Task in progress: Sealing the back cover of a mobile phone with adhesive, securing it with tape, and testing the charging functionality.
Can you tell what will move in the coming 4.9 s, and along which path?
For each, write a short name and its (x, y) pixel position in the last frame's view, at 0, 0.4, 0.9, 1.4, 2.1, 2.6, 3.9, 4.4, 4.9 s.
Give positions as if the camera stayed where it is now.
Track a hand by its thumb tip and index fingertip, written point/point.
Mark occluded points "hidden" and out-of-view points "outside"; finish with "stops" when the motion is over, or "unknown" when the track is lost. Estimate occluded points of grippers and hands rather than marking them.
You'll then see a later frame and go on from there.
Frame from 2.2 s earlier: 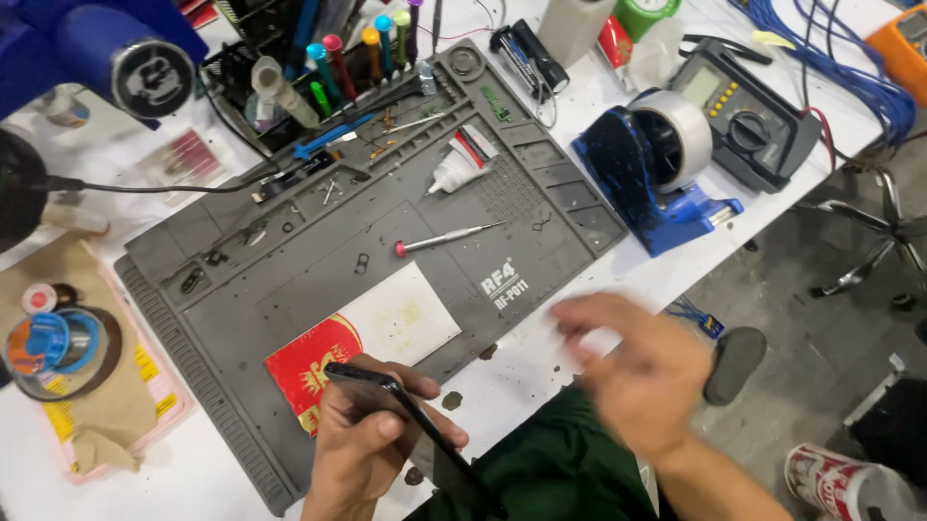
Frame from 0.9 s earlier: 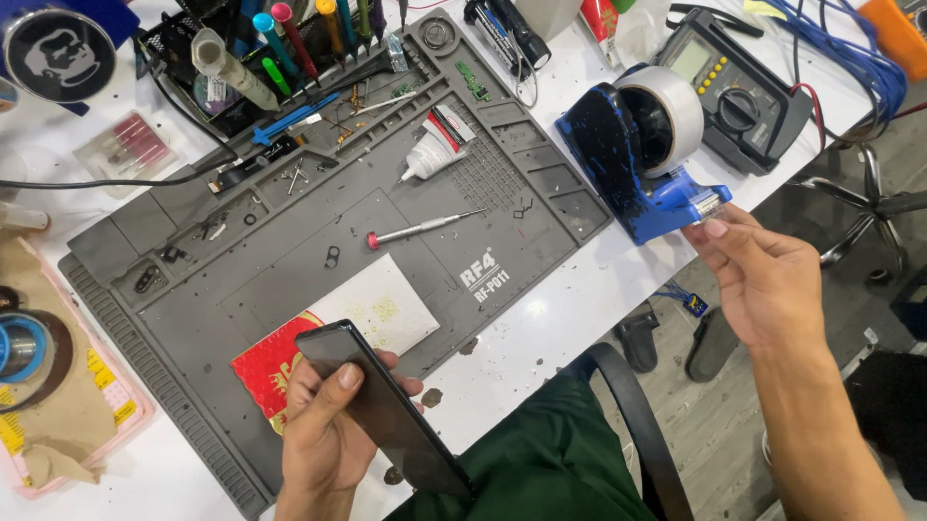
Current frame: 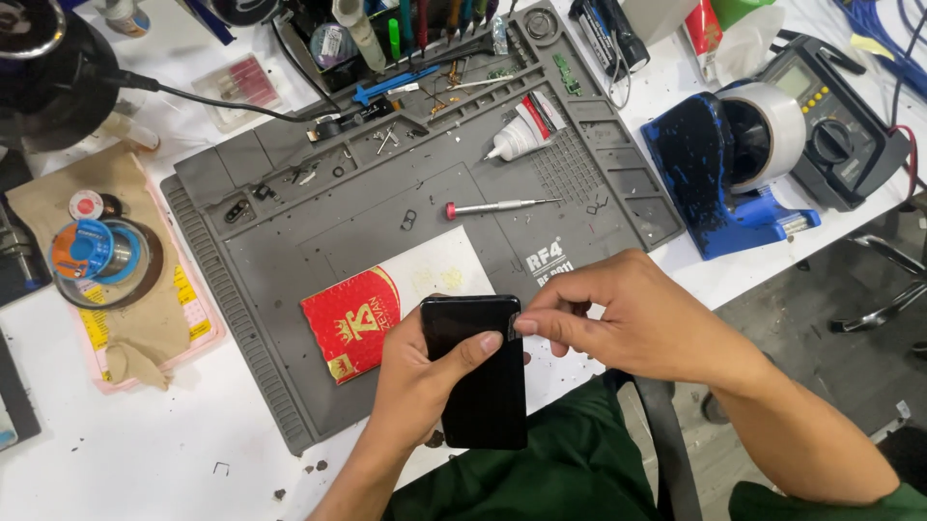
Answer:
black smartphone: (479, 370) (478, 366) (476, 365) (473, 366) (462, 350) (455, 345) (472, 329) (453, 329) (453, 329)
left hand: (498, 333)/(492, 314) (498, 331)/(492, 312) (495, 328)/(486, 311) (483, 326)/(477, 307) (467, 308)/(441, 266) (461, 306)/(435, 268) (491, 330)/(466, 277) (466, 326)/(458, 290) (459, 321)/(444, 283)
right hand: (523, 326)/(534, 340) (518, 323)/(540, 339) (504, 323)/(524, 322) (514, 313)/(516, 324) (486, 292)/(473, 278) (480, 290)/(467, 272) (508, 259)/(492, 244) (715, 259)/(683, 254) (836, 184)/(785, 204)

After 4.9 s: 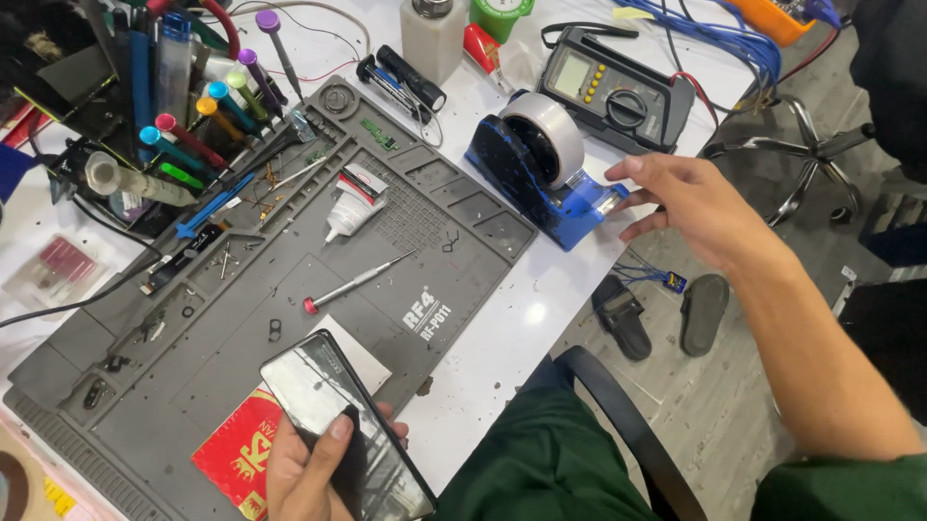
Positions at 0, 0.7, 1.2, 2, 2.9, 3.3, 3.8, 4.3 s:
black smartphone: (348, 427) (337, 429) (342, 433) (355, 429) (376, 428) (372, 431) (370, 428) (358, 431)
strip of clear tape: hidden hidden (598, 188) (614, 218) (419, 427) (414, 423) (421, 418) (408, 415)
left hand: (344, 421)/(330, 382) (344, 436)/(338, 399) (347, 433)/(334, 390) (367, 428)/(355, 385) (393, 427)/(369, 384) (387, 429)/(363, 381) (373, 427)/(364, 393) (363, 429)/(353, 390)
right hand: (623, 163)/(602, 189) (594, 185)/(580, 208) (620, 197)/(601, 200) (619, 221)/(619, 221) (424, 429)/(440, 425) (416, 425)/(439, 421) (420, 434)/(441, 419) (400, 419)/(422, 413)

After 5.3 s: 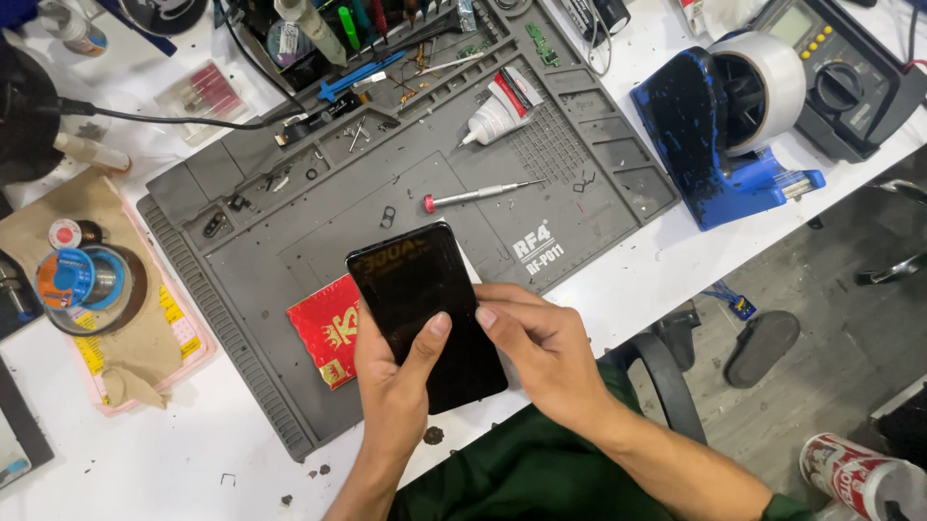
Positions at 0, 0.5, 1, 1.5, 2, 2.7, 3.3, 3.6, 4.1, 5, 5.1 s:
black smartphone: (429, 317) (430, 315) (439, 288) (414, 304) (422, 309) (412, 293) (419, 294) (434, 292) (430, 298) (418, 292) (413, 291)
strip of clear tape: hidden hidden hidden hidden (788, 159) (798, 206) (672, 274) (605, 309) (489, 371) (484, 366) (485, 363)
left hand: (440, 313)/(414, 272) (439, 311)/(416, 277) (470, 322)/(410, 252) (415, 332)/(414, 270) (453, 372)/(410, 264) (445, 350)/(401, 259) (455, 348)/(403, 251) (468, 339)/(396, 241) (461, 338)/(387, 245) (448, 335)/(367, 257) (446, 335)/(364, 256)
right hand: (483, 310)/(455, 306) (466, 319)/(462, 329) (484, 294)/(463, 300) (853, 175)/(846, 147) (798, 157)/(775, 183) (811, 213)/(804, 232) (843, 218)/(824, 220) (583, 354)/(577, 371) (494, 370)/(512, 373) (475, 383)/(504, 365) (485, 374)/(502, 356)

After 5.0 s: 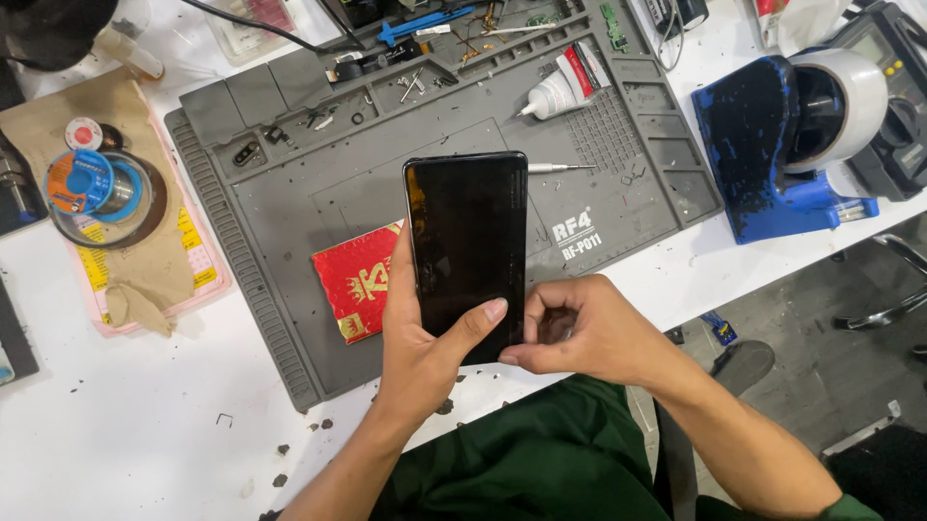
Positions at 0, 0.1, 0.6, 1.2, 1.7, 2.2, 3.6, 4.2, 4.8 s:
black smartphone: (468, 258) (463, 255) (452, 247) (437, 250) (412, 248) (401, 243) (471, 205) (442, 240) (496, 288)
left hand: (496, 305)/(417, 214) (495, 304)/(415, 212) (486, 293)/(408, 199) (474, 293)/(393, 208) (462, 291)/(369, 218) (458, 283)/(360, 216) (468, 344)/(441, 230) (425, 283)/(415, 266) (428, 290)/(405, 292)
right hand: (503, 360)/(535, 347) (515, 352)/(534, 337) (531, 330)/(539, 331) (538, 301)/(545, 278) (504, 318)/(491, 307) (500, 310)/(486, 314) (546, 267)/(521, 260) (532, 286)/(509, 283) (584, 253)/(572, 254)

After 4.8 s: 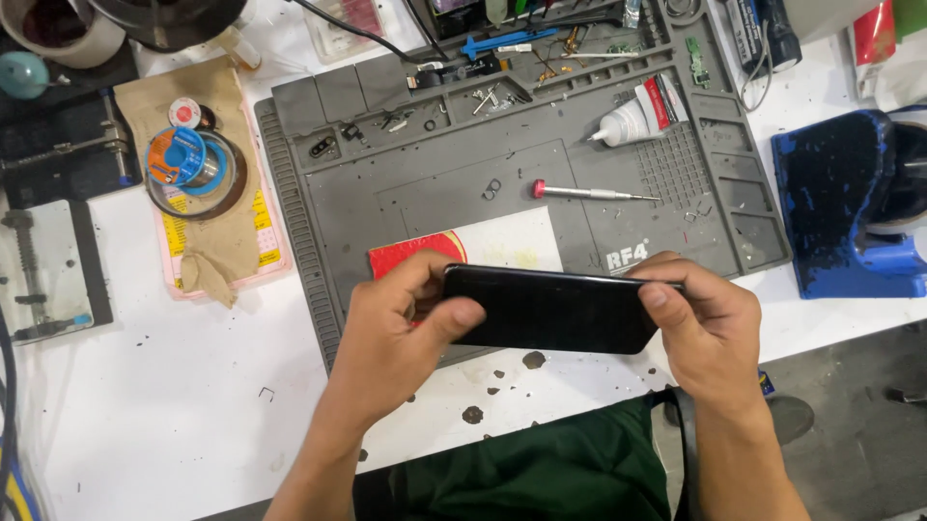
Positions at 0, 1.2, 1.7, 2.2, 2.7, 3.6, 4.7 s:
black smartphone: (550, 308) (438, 268) (456, 271) (476, 280) (473, 297) (468, 284) (458, 278)
white tissue: (910, 72) (910, 72) (910, 72) (922, 76) outside hidden (410, 236)
left hand: (486, 300)/(462, 299) (379, 198)/(484, 213) (454, 237)/(489, 223) (404, 220)/(508, 207) (407, 233)/(498, 214) (399, 235)/(490, 219) (402, 220)/(471, 168)
right hand: (644, 286)/(630, 284) (575, 274)/(569, 254) outside unknown

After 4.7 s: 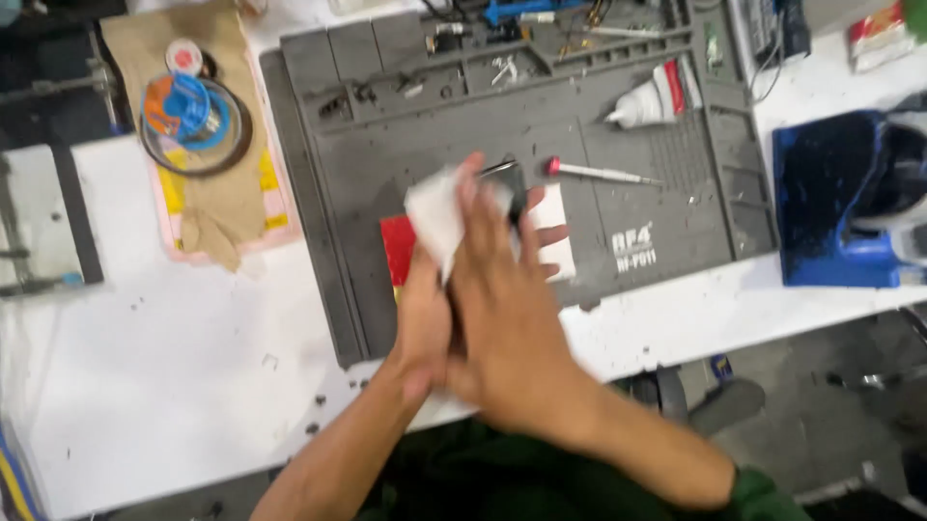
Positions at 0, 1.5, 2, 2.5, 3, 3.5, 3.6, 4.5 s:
black smartphone: (485, 260) (419, 306) (422, 322) (410, 295) (413, 308) (404, 305) (375, 297) (385, 296)
white tissue: (442, 217) (399, 273) (406, 191) (418, 187) (394, 330) (411, 201) (396, 289) (376, 284)
left hand: (436, 200)/(501, 153) (361, 228)/(452, 154) (364, 237)/(458, 166) (351, 225)/(451, 155) (352, 224)/(462, 168) (337, 230)/(448, 163) (305, 220)/(397, 149) (307, 218)/(394, 169)
right hand: (415, 359)/(468, 204) (369, 461)/(390, 256) (341, 423)/(393, 226) (345, 420)/(389, 235) (402, 380)/(390, 310) (338, 397)/(405, 229) (339, 468)/(391, 304) (372, 437)/(394, 291)

